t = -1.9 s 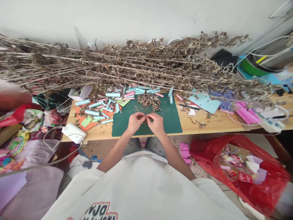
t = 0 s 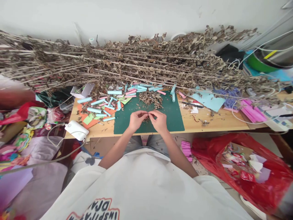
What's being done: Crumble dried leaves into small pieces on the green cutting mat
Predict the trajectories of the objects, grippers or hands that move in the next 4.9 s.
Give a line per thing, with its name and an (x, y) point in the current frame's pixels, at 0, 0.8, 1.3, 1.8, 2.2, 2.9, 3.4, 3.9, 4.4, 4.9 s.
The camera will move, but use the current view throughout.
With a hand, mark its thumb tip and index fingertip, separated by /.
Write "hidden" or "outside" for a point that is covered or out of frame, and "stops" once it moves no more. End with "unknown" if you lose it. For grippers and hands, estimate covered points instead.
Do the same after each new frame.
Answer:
left hand: (148, 115)/(148, 113) (147, 113)/(148, 113) (147, 113)/(148, 115) (147, 115)/(149, 115) (146, 115)/(149, 116) (147, 114)/(149, 117) (147, 113)/(149, 116) (147, 115)/(149, 116) (145, 114)/(148, 113) (142, 117)/(142, 112)

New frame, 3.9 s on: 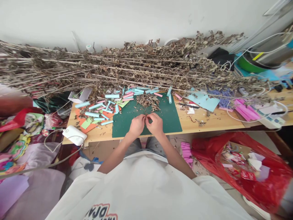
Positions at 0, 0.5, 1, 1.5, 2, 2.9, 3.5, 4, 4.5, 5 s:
small clump of dried brown leaves: hidden hidden hidden (156, 107) (158, 107) (156, 107) (145, 110) (142, 115) stops
left hand: (145, 117)/(147, 118) (143, 116)/(146, 116) (140, 120)/(139, 114) (141, 119)/(140, 113) (138, 117)/(139, 113) (157, 110)/(157, 102) (145, 110)/(144, 108) (143, 115)/(141, 113) (142, 115)/(142, 113) (144, 117)/(143, 114)
right hand: (147, 118)/(145, 118) (150, 116)/(147, 115) (152, 115)/(147, 113) (157, 110)/(157, 106) (161, 107)/(159, 107) (158, 108)/(159, 108) (146, 113)/(146, 110) (144, 115)/(143, 115) (144, 116)/(142, 114) (144, 117)/(144, 117)

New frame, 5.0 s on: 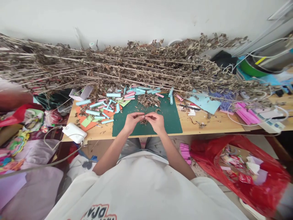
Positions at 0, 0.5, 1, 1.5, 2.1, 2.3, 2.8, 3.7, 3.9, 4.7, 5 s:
right hand: (145, 117)/(145, 117) (146, 116)/(144, 116) (148, 118)/(145, 118) (152, 117)/(150, 116) (148, 116)/(145, 117) (149, 118)/(146, 118) (152, 117)/(149, 116) (148, 117)/(145, 117) (149, 118)/(146, 118) (147, 116)/(146, 112) (146, 117)/(145, 116)

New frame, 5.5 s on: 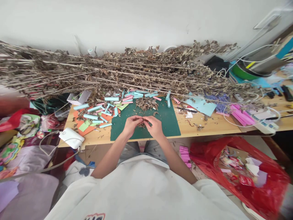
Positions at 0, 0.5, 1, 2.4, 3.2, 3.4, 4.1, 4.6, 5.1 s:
right hand: (145, 121)/(142, 118) (146, 120)/(144, 121) (146, 120)/(143, 120) (148, 120)/(144, 120) (152, 121)/(147, 120) (149, 120)/(146, 116) (147, 120)/(145, 121) stops

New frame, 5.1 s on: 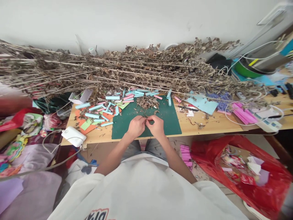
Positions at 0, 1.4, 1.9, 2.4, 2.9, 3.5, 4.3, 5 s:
left hand: (144, 121)/(147, 121) (145, 117)/(147, 118) (145, 117)/(145, 115) (146, 119)/(146, 119) (146, 117)/(145, 117) (146, 118)/(146, 116) (145, 117)/(145, 118) (145, 118)/(146, 120)
right hand: (147, 121)/(147, 121) (149, 117)/(147, 118) (153, 119)/(147, 116) (149, 119)/(146, 119) (151, 117)/(150, 116) (149, 118)/(146, 115) (150, 117)/(149, 118) (148, 119)/(146, 119)

